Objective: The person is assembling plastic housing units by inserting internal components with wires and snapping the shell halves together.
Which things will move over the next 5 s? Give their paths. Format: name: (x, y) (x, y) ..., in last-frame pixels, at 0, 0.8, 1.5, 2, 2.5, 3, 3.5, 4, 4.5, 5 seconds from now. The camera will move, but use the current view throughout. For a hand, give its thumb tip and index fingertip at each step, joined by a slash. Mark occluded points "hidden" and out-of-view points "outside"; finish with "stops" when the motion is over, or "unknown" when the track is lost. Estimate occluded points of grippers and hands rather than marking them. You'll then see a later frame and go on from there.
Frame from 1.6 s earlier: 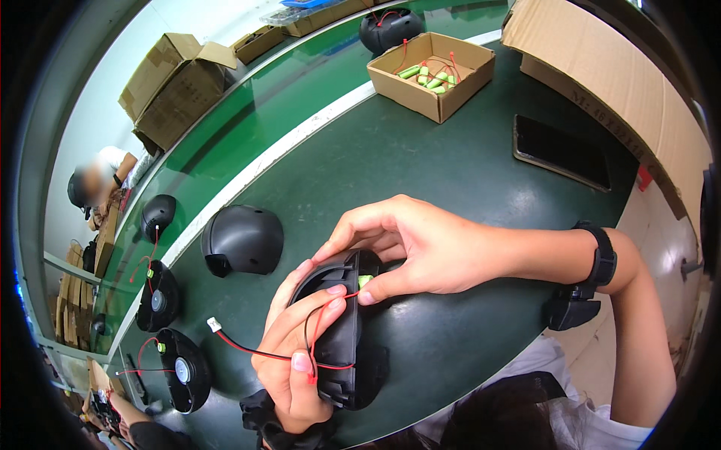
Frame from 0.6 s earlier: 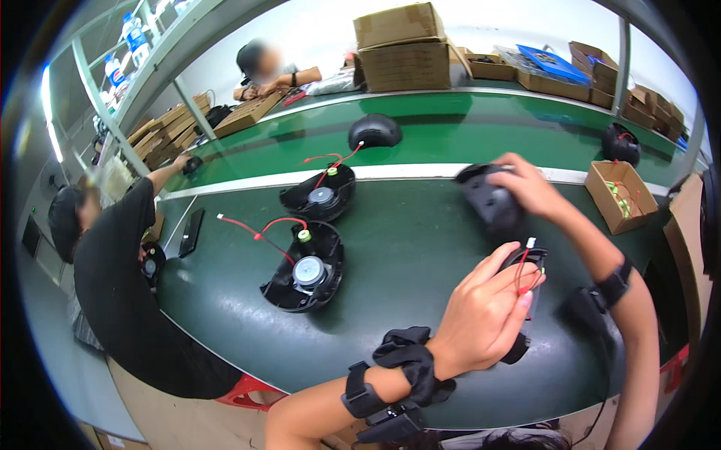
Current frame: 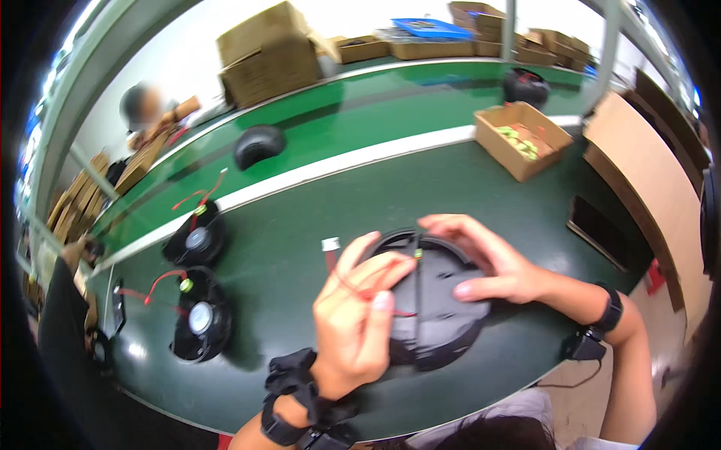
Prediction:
black shell half with speaker and wires: (393, 299) (443, 282) (469, 235) (438, 254) (427, 238) (274, 129) (270, 119) stops
black domed cover shell: (451, 301) (467, 305) (474, 286) (446, 316) (426, 304) (292, 152) (281, 140) stops
black shell half with speaker and wires: (202, 316) (202, 316) (202, 316) (202, 316) (202, 316) (202, 316) (202, 316) (202, 316) (247, 300) (416, 290)
black domed cover shell: (259, 146) (259, 146) (259, 146) (259, 146) (259, 146) (259, 146) (366, 109) (425, 174) stops
left hand: (385, 291)/(404, 263) (403, 309)/(419, 276) (335, 291)/(361, 236) (350, 333)/(354, 237) (337, 277)/(358, 235) (297, 271)/(288, 234) (331, 262)/(333, 249) (449, 343)/(428, 336) (441, 345)/(432, 330) (421, 306)/(416, 271)
right hand: (452, 289)/(429, 225) (451, 291)/(423, 232) (478, 216)/(442, 215) (517, 287)/(472, 220) (433, 357)/(443, 217) (279, 168)/(310, 115) (387, 130)/(362, 89) (378, 168)/(345, 121) (271, 253)/(256, 246) (409, 246)/(405, 220)

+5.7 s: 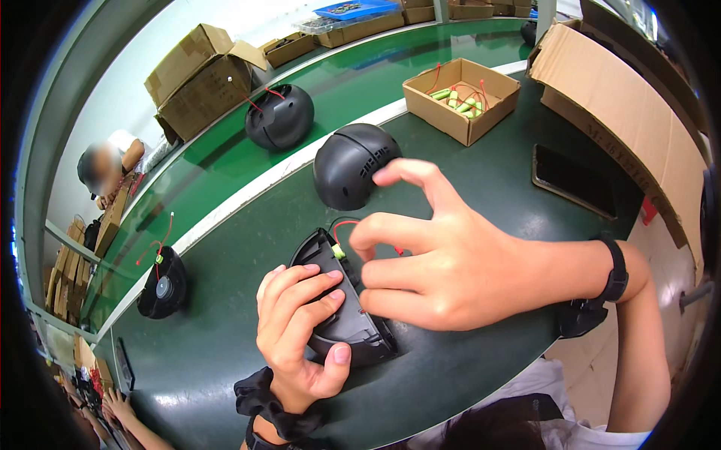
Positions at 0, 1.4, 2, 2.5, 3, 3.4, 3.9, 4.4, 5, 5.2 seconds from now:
black shell half with speaker and wires: (340, 306) (355, 341) (359, 327) (363, 328) (332, 318) (302, 311) (324, 321) (327, 333) (346, 332) (345, 261)
black domed cover shell: (354, 165) (354, 165) (354, 165) (354, 165) (354, 165) (370, 245) (390, 325) (399, 333) (421, 332) (395, 297)
left hand: (356, 340)/(335, 300) (325, 347)/(344, 304) (320, 346)/(350, 284) (331, 353)/(352, 292) (296, 325)/(322, 280) (266, 306)/(286, 268) (315, 337)/(330, 287) (327, 362)/(342, 309) (355, 363)/(331, 283) (255, 321)/(280, 254)
right hand: (388, 292)/(393, 289) (379, 296)/(376, 288) (371, 278)/(336, 252) (363, 285)/(340, 257) (323, 138)/(322, 113) (363, 224)/(333, 178) (393, 323)/(341, 237) (382, 327)/(337, 253) (368, 255)/(333, 267) (392, 202)/(358, 204)

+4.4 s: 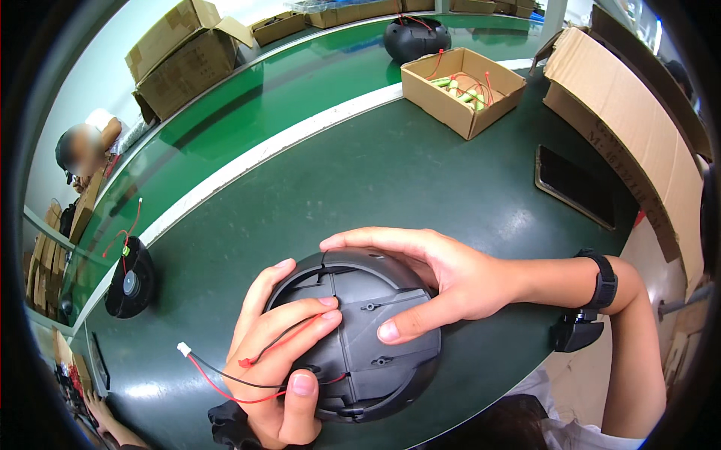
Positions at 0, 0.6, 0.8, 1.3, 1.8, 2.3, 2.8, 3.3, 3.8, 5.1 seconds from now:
black shell half with speaker and wires: (315, 340) (334, 335) (334, 254) (324, 265) (328, 270) (308, 73) (326, 64) stops
black domed cover shell: (391, 337) (415, 337) (385, 296) (350, 328) (355, 337) (314, 98) (334, 87) stops
black shell half with speaker and wires: (130, 281) (130, 281) (130, 281) (130, 281) (130, 281) (130, 281) (130, 281) (256, 284) (382, 344) (409, 392)
left hand: (321, 381)/(335, 315) (351, 379)/(323, 286) (235, 330)/(263, 246) (230, 311)/(264, 250) (231, 370)/(249, 253) (300, 292)/(310, 286) (388, 374)/(370, 366) (243, 369)/(191, 314) (407, 403)/(384, 326) (371, 375)/(388, 309)
right hand: (379, 337)/(328, 249) (369, 257)/(324, 266) (395, 196)/(355, 194) (382, 279)/(363, 224) (382, 387)/(331, 210) (281, 91)/(324, 64) (162, 232)/(183, 237) (297, 221)/(276, 208) (452, 294)/(417, 268) (358, 374)/(366, 316)

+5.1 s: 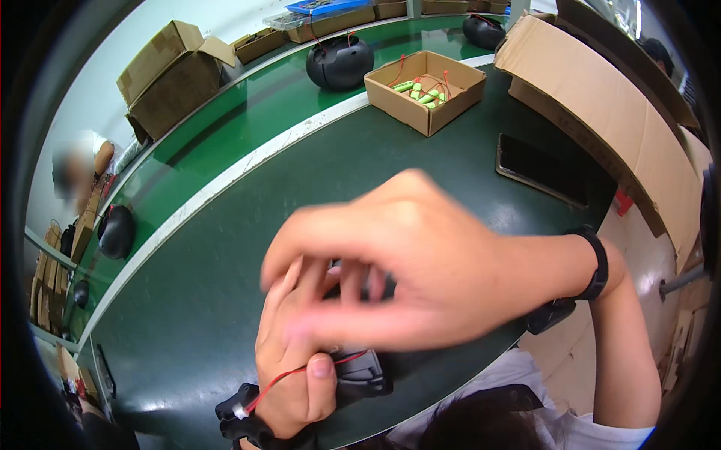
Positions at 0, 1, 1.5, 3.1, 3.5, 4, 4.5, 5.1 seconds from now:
black shell half with speaker and wires: (351, 354) (386, 388) (392, 326) (436, 295) (386, 352) (298, 327) (295, 313) (283, 295)
black domed cover shell: hidden hidden hidden (556, 44) (445, 90) (376, 303) (382, 309) (370, 306)
left hand: (331, 347)/(347, 290) (321, 341)/(350, 312) (306, 362)/(344, 307) (359, 372)/(374, 320) (344, 359)/(353, 313) (302, 328)/(317, 283) (309, 343)/(327, 295) (304, 354)/(336, 301)
right hand: (303, 333)/(314, 288) (362, 349)/(378, 322) (371, 298)/(328, 262) (564, 41)/(561, 34) (437, 59)/(420, 33) (371, 270)/(329, 225) (360, 268)/(324, 236) (361, 256)/(319, 246)

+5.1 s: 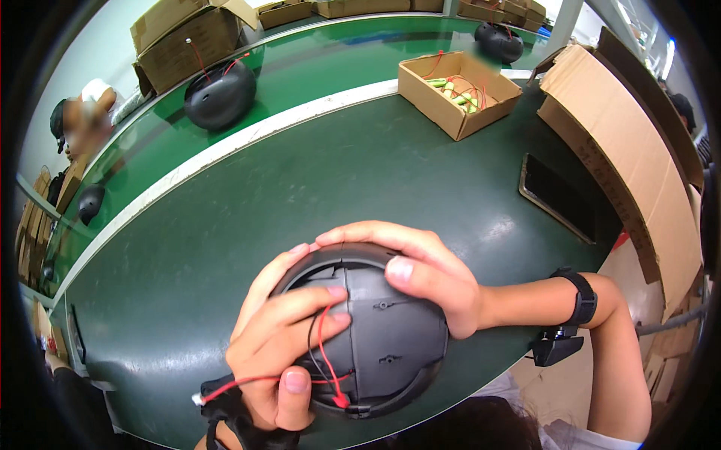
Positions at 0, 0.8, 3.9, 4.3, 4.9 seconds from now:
black shell half with speaker and wires: (319, 335) (300, 219) (325, 51) stops
black domed cover shell: (398, 333) (336, 254) (330, 74) stops
black domed cover shell: (91, 202) (91, 202) (91, 202) (91, 202) (181, 132)
left hand: (310, 375)/(344, 311) (198, 288)/(186, 233) (272, 236)/(259, 251) (274, 245)/(265, 258) (286, 245)/(278, 257)
right hand: (382, 266)/(330, 245) (305, 158)/(274, 183) unknown

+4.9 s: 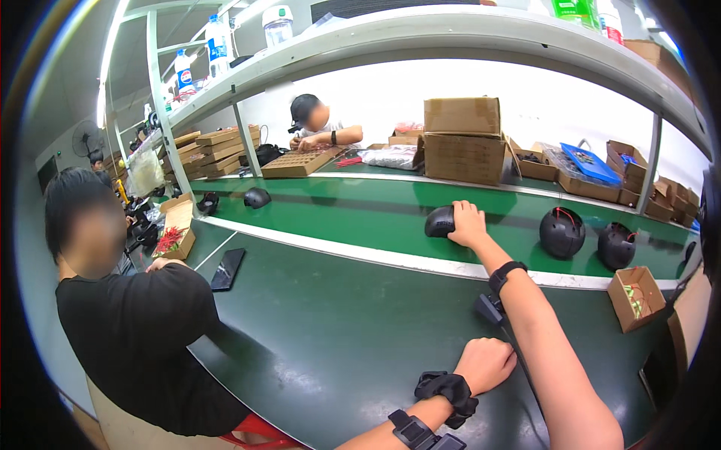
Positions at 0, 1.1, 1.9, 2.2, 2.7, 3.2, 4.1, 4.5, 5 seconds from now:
black domed cover shell: (444, 222) (568, 297) stops
black shell half with speaker and wires: hidden hidden (356, 225) (356, 225) (356, 225) (356, 225) (420, 235) (524, 346) (568, 402)
left hand: (514, 355)/(499, 360) (488, 343)/(468, 348) (485, 347)/(467, 349) (492, 349)/(474, 352) (490, 352)/(473, 354) (499, 351)/(483, 357) (512, 352)/(499, 357) (514, 341)/(509, 306) (553, 416)/(554, 394)

